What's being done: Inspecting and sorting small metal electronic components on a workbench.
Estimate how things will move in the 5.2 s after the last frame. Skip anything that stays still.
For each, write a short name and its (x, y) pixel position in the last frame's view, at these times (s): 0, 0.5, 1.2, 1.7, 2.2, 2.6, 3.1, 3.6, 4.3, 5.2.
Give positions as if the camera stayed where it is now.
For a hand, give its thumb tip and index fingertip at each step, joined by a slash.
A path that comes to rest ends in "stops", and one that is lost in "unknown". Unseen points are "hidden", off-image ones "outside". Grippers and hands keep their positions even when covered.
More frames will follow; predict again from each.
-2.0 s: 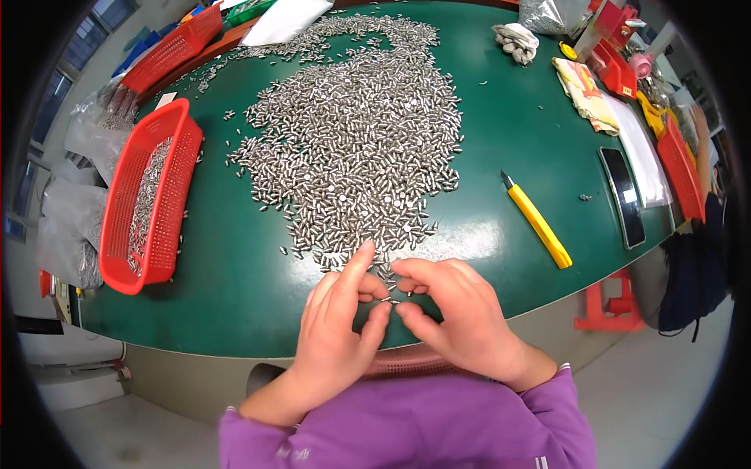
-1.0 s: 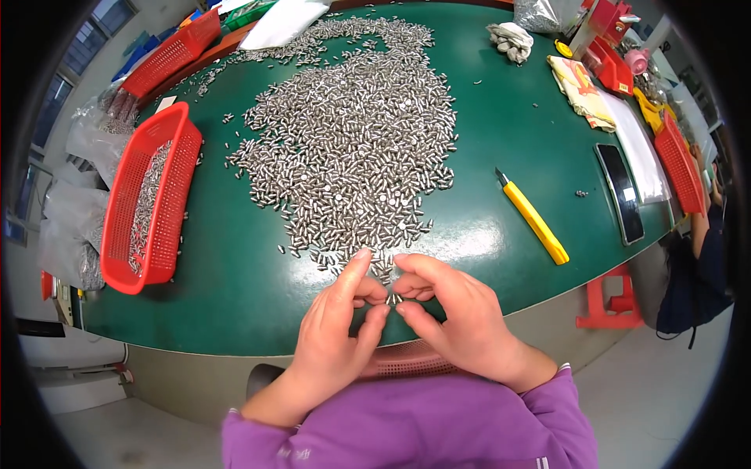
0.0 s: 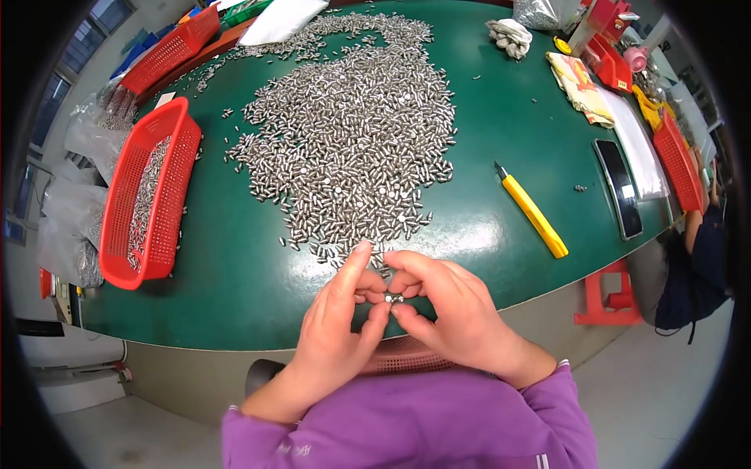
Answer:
bunch of small silver metal components: hidden hidden hidden hidden (386, 277) (388, 287) (385, 291) (387, 291) (387, 294) hidden
left hand: (383, 307)/(368, 240) (368, 303)/(347, 235) (380, 305)/(362, 238) (369, 297)/(338, 233) (372, 294)/(360, 231) (373, 293)/(362, 233) (369, 287)/(351, 226) (376, 295)/(364, 240) (376, 301)/(364, 237) (373, 291)/(365, 230)
right hand: (401, 308)/(388, 256) (400, 307)/(391, 276) (401, 304)/(388, 271) (395, 301)/(386, 267) (402, 301)/(399, 282) (400, 296)/(400, 281) (399, 293)/(396, 282) (400, 293)/(405, 285) (405, 299)/(406, 289) (405, 281)/(400, 262)

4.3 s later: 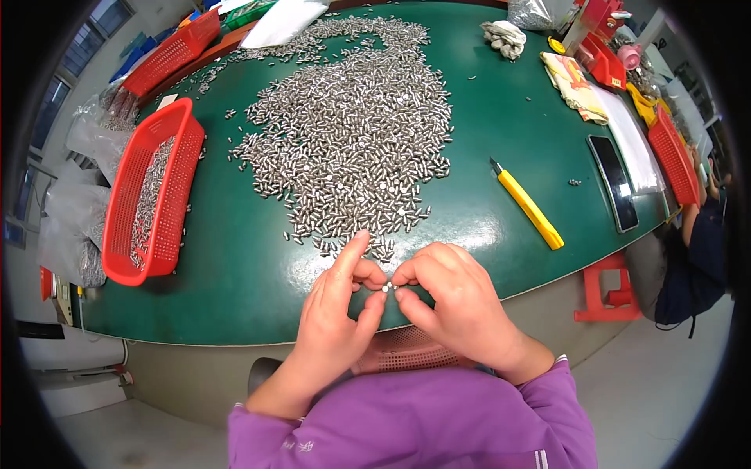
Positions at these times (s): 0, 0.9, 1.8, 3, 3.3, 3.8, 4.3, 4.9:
bunch of small silver metal components: hidden (390, 266) (387, 279) (379, 289) (375, 289) (396, 325) hidden hidden
left hand: (377, 295)/(365, 231) (374, 284)/(366, 223) (373, 286)/(375, 234) (363, 293)/(354, 234) (363, 295)/(352, 238) (375, 327)/(380, 269) (350, 276)/(339, 217) (354, 287)/(335, 226)
right hand: (406, 291)/(406, 281) (405, 273)/(401, 255) (404, 285)/(405, 276) (391, 290)/(393, 283) (390, 293)/(390, 284) (408, 327)/(404, 313) (375, 272)/(378, 261) (378, 289)/(376, 273)

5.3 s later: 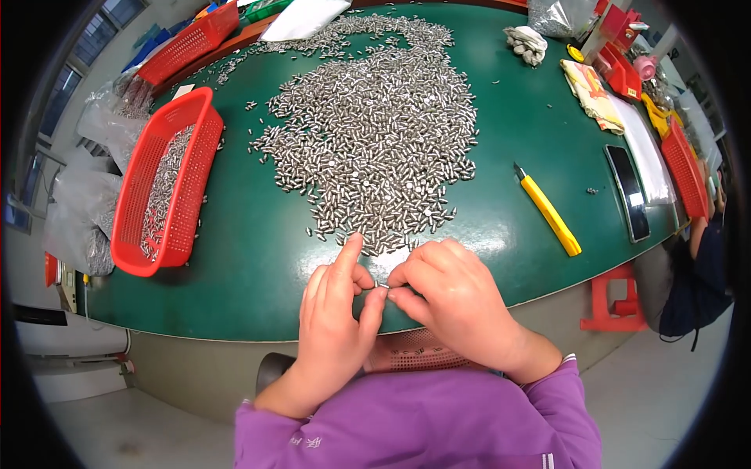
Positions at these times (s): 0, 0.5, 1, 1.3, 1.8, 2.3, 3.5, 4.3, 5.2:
left hand: (372, 292)/(359, 234) (369, 292)/(355, 232) (373, 294)/(364, 238) (372, 300)/(364, 242) (366, 304)/(360, 242) (341, 286)/(340, 235) (384, 289)/(390, 234) (380, 290)/(376, 234) (379, 293)/(379, 239)
right hand: (403, 293)/(405, 282) (402, 290)/(396, 280) (396, 290)/(398, 282) (395, 295)/(400, 287) (396, 301)/(399, 291) (405, 336)/(400, 319) (417, 288)/(417, 276) (409, 290)/(418, 279) (411, 296)/(412, 282)

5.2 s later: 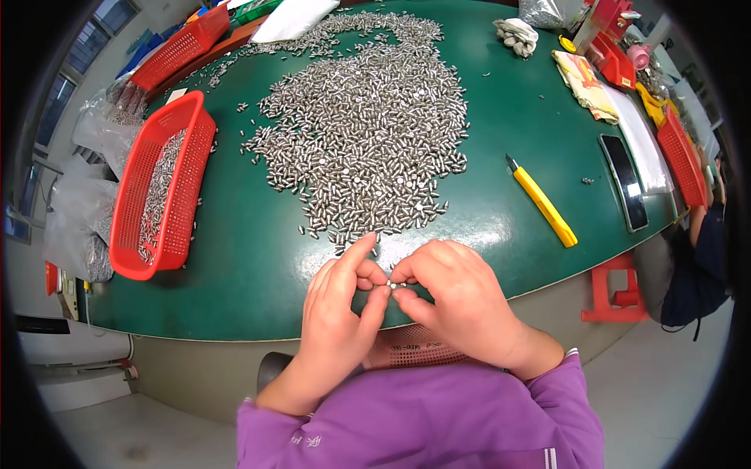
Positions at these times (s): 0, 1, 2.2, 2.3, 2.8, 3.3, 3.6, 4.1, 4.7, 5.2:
bunch of small silver metal components: hidden (383, 267) (384, 276) (382, 276) (391, 285) (388, 285) stops
left hand: (375, 289)/(372, 235) (370, 275)/(370, 219) (375, 286)/(362, 220) (373, 284)/(364, 221) (377, 290)/(371, 231) (375, 287)/(367, 229) (374, 287)/(361, 233) (370, 289)/(357, 239) (356, 289)/(345, 230) (353, 286)/(342, 227)
right hand: (406, 291)/(406, 277) (396, 278)/(397, 262) (401, 281)/(406, 273) (400, 278)/(404, 271) (405, 289)/(409, 280) (405, 289)/(407, 277) (405, 285)/(411, 278) (405, 282)/(409, 269) (394, 299)/(392, 277) (403, 293)/(403, 281)

